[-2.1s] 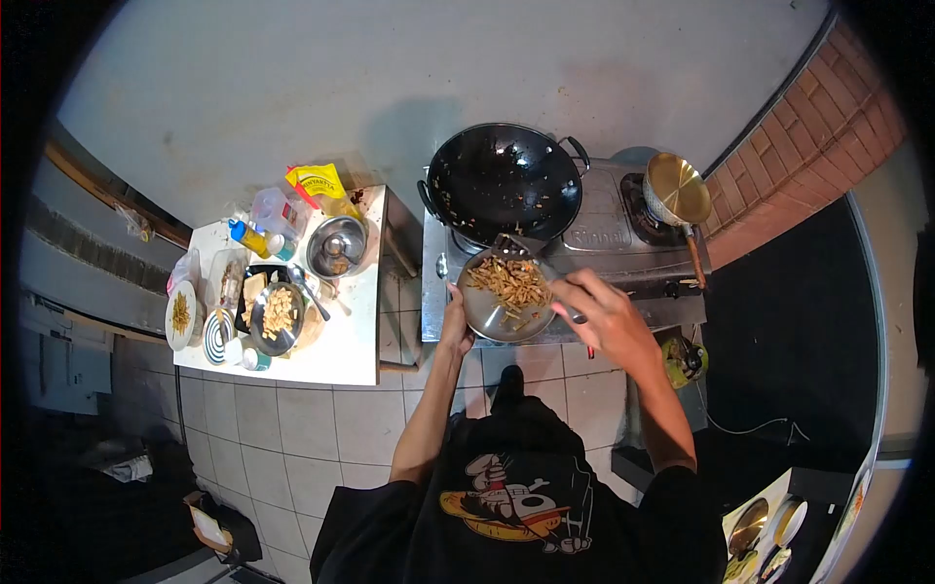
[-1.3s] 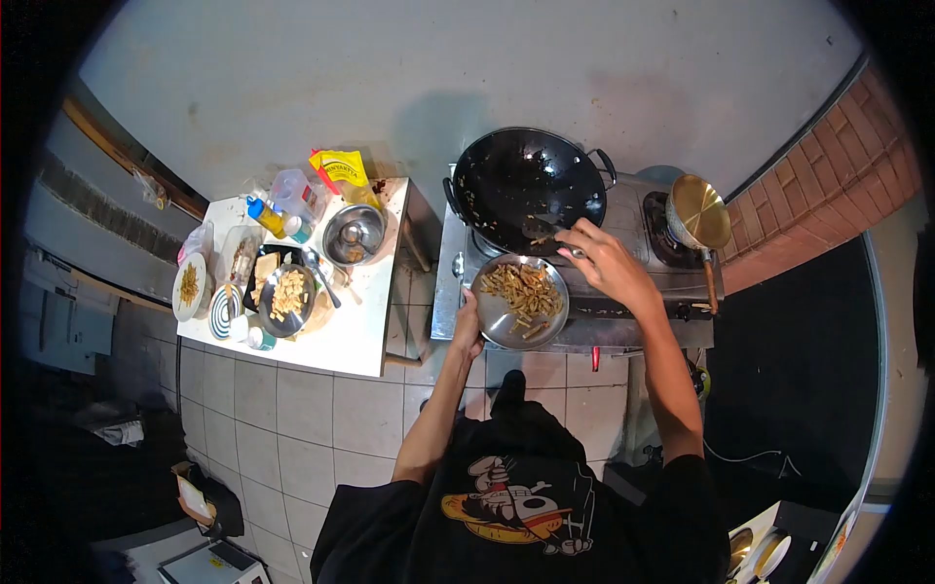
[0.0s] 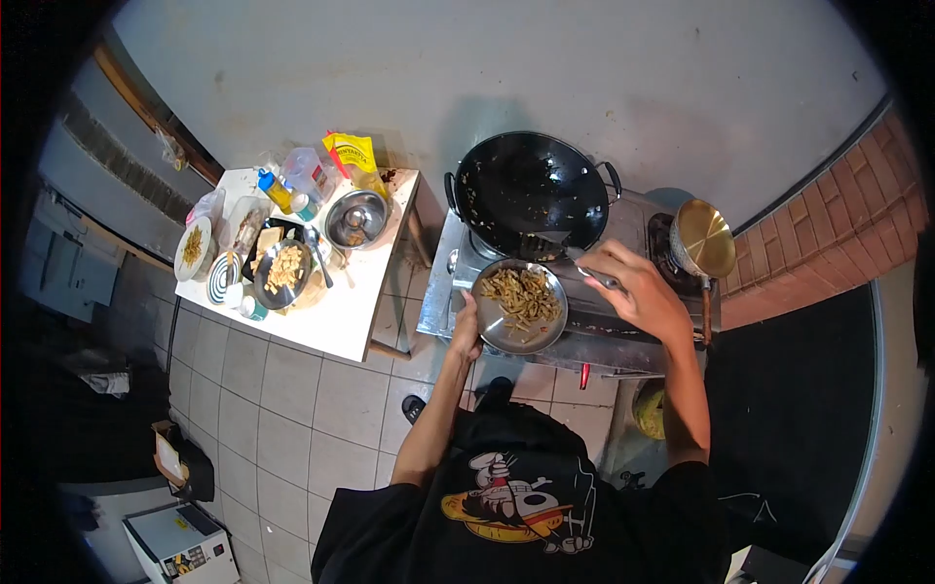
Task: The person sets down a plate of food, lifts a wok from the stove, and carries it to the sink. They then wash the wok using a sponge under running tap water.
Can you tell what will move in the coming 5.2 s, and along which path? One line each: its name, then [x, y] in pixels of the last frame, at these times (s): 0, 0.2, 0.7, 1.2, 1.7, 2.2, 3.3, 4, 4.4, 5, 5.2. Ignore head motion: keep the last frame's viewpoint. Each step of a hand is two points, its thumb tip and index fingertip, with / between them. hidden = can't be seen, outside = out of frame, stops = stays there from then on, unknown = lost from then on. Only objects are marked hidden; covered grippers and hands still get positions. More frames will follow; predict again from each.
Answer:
steel plate of fried strips: [519, 307] [523, 307] [518, 309] [505, 321] [497, 320] [505, 313] [471, 315] [466, 326] [454, 329] [469, 327] [471, 323]
slotted metal spatula: [570, 258] [578, 287] [612, 244] [593, 199] [590, 223] [567, 255] [597, 240] [528, 174] [518, 193] [553, 225] [556, 204]
left hand: [466, 288]/[494, 290] [470, 288]/[498, 291] [463, 292]/[491, 294] [450, 310]/[477, 310] [440, 310]/[467, 308] [450, 299]/[476, 300] [414, 316]/[442, 309] [408, 328]/[434, 320] [398, 334]/[428, 328] [413, 327]/[440, 321] [413, 322]/[440, 316]
right hand: [593, 281]/[588, 260] [610, 326]/[606, 300] [664, 269]/[660, 258] [606, 214]/[606, 201] [609, 239]/[600, 227] [587, 282]/[588, 261] [653, 241]/[647, 239] [555, 189]/[551, 180] [553, 213]/[544, 196] [602, 243]/[590, 227] [595, 223]/[585, 207]

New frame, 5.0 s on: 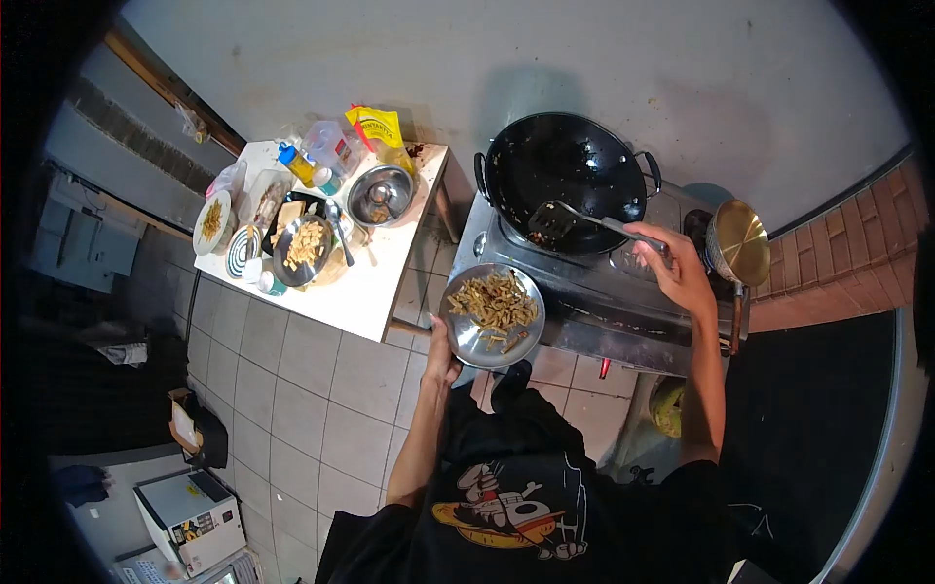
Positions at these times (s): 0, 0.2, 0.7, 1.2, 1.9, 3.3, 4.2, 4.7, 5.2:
steel plate of fried strips: [492, 315] [494, 311] [501, 304] [524, 295] [521, 296] [513, 291] [495, 320] [419, 312] [363, 307]
slotted metal spatula: [589, 220] [594, 199] [571, 212] [568, 255] [611, 218] [641, 233] [641, 243] [622, 223] [407, 215]
left hand: [433, 312]/[462, 306] [434, 308]/[462, 301] [445, 298]/[473, 295] [467, 282]/[495, 283] [462, 285]/[492, 286] [455, 282]/[487, 278] [436, 318]/[462, 313] unknown
right hand: [639, 245]/[629, 226] [634, 223]/[625, 204] [579, 215]/[577, 200] [593, 269]/[587, 250] [652, 230]/[648, 222] [710, 259]/[699, 251] [695, 289]/[681, 273] [669, 270]/[657, 253] [437, 249]/[432, 239]

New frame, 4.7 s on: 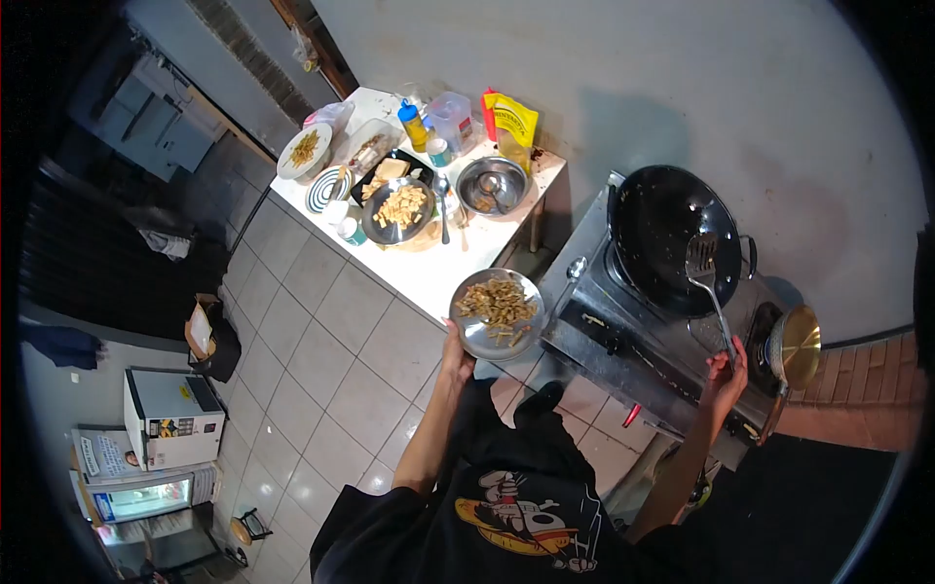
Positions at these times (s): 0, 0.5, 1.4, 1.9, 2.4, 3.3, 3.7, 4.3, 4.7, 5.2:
steel plate of fried strips: [501, 313] [443, 287] [438, 271] [433, 251] [462, 286] hidden hidden hidden hidden hidden
slotted metal spatula: [713, 296] [530, 219] [489, 196] [493, 195] [493, 195] hidden hidden hidden hidden hidden
right hand: [741, 354]/[735, 335] [563, 266]/[558, 254] [487, 212]/[483, 205] [560, 326]/[560, 317] [602, 504]/[613, 494] [341, 575]/[347, 581] [300, 572]/outside outside outside outside

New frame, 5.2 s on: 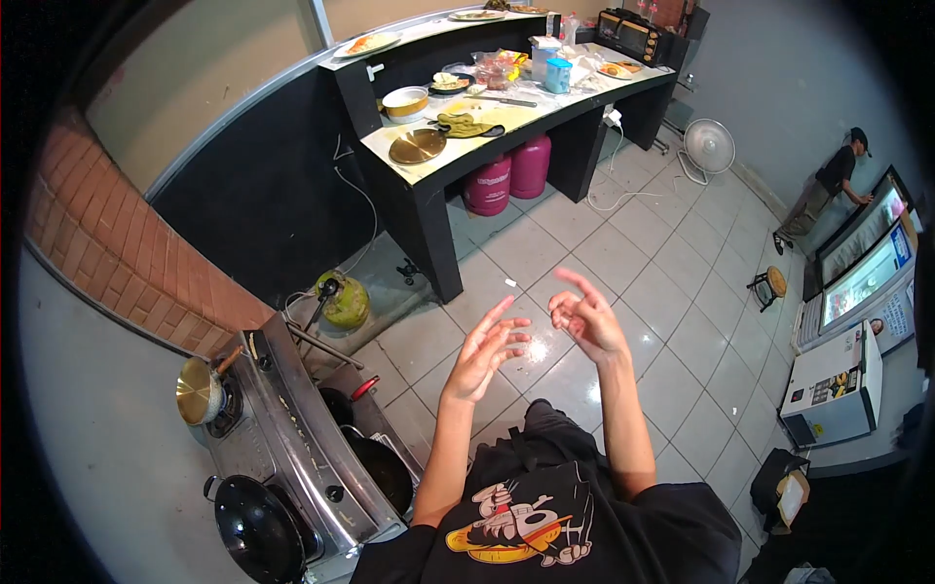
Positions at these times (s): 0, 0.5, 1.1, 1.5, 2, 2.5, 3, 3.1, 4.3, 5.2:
clear plastic bag of red food: [494, 70] [494, 70] [494, 70] [494, 70] [494, 70] [494, 70] [494, 70] [494, 70] [496, 71] [536, 72]
left hand: [507, 327]/[510, 298] [528, 304]/[546, 314] [622, 259]/[631, 263] [611, 192]/[613, 194] [576, 123]/[575, 124] [550, 86]/[553, 88] [541, 84]/[543, 85] [540, 85]/[543, 87] [528, 94]/[528, 93] [517, 140]/[516, 140]
right hand: [570, 305]/[566, 270] [597, 318]/[606, 316] [665, 258]/[672, 254] [638, 195]/[631, 190] [600, 127]/[596, 126] [579, 82]/[585, 86] [597, 80]/[598, 83] [600, 79]/[605, 79] [500, 68]/[501, 69] [540, 90]/[544, 88]

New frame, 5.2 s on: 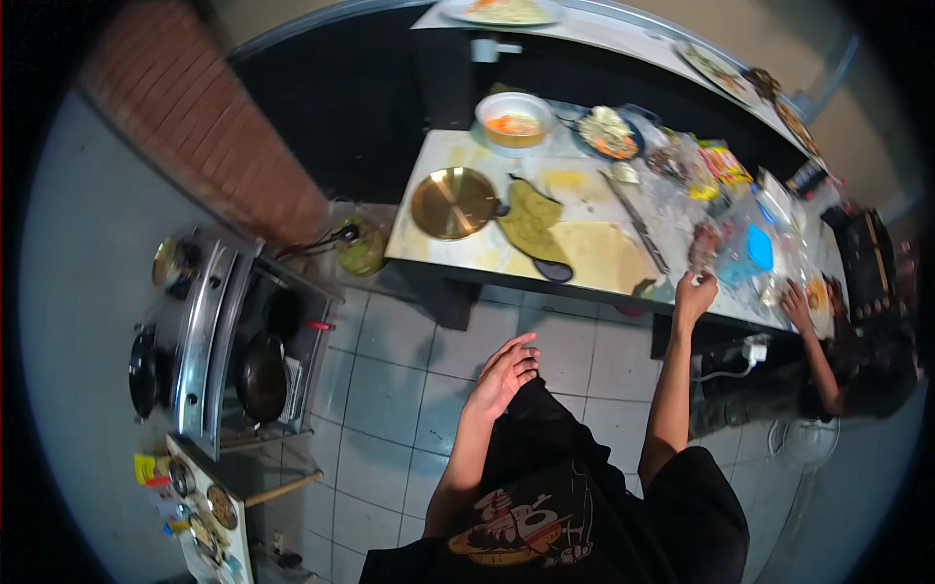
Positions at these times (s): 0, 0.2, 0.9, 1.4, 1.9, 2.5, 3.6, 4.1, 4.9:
black two-handled wok: [145, 371] [145, 371] [145, 371] [145, 371] [149, 376] [144, 383] [149, 453] [151, 457] [154, 462]
clear plastic bag of red food: [706, 245] [686, 252] hidden hidden hidden hidden hidden hidden hidden
left hand: [517, 346]/[531, 334] [448, 360]/[459, 344] [225, 442]/[226, 436] [143, 437]/[145, 435] [140, 420]/[143, 423] [138, 427]/[142, 430] [165, 496]/[171, 499] [174, 495]/[180, 496] [180, 499]/[184, 499]
right hand: [690, 269]/[702, 269] [594, 243]/[592, 240] [215, 372]/[219, 373] [157, 339]/[156, 339] [141, 321]/[145, 315] [133, 331]/[134, 326] [120, 423]/[121, 419] [119, 437]/[119, 435] [123, 447]/[122, 443]

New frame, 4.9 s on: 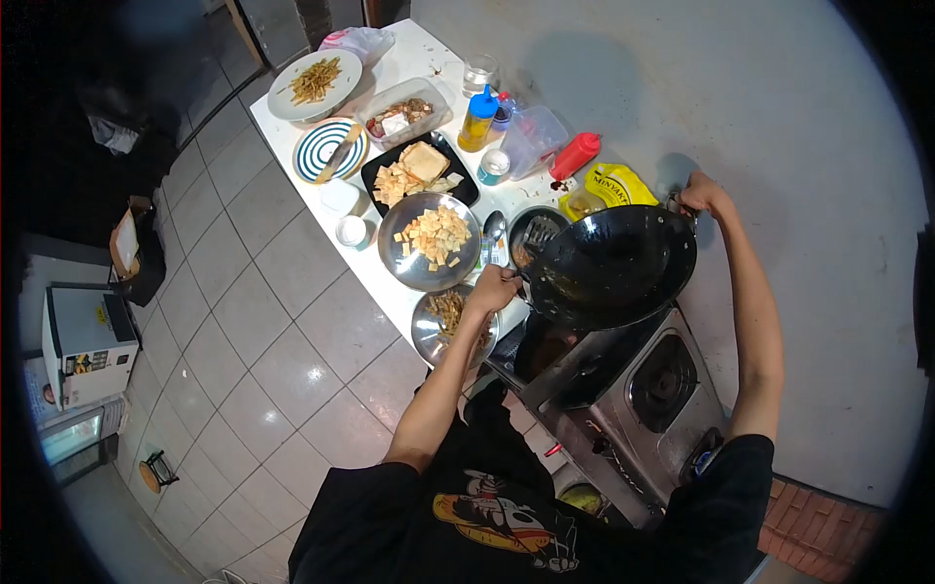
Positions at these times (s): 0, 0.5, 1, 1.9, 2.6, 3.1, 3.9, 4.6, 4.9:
black two-handled wok: [609, 267] [602, 258] [601, 250] [610, 254] [631, 333] [464, 356] [155, 138] [250, 5] outside
left hand: [519, 276]/[514, 286] [517, 278]/[511, 290] [516, 281]/[513, 290] [519, 282]/[518, 288] [553, 292]/[551, 276] [309, 312]/[321, 290] [110, 168]/[115, 164] [218, 6]/[223, 4] outside
right hand: [682, 196]/[686, 199] [664, 181]/[675, 184] [652, 165]/[666, 172] [672, 167]/[686, 179] [711, 349]/[703, 352] [645, 386]/[629, 379] [204, 95]/[205, 98] outside/[286, 2] outside

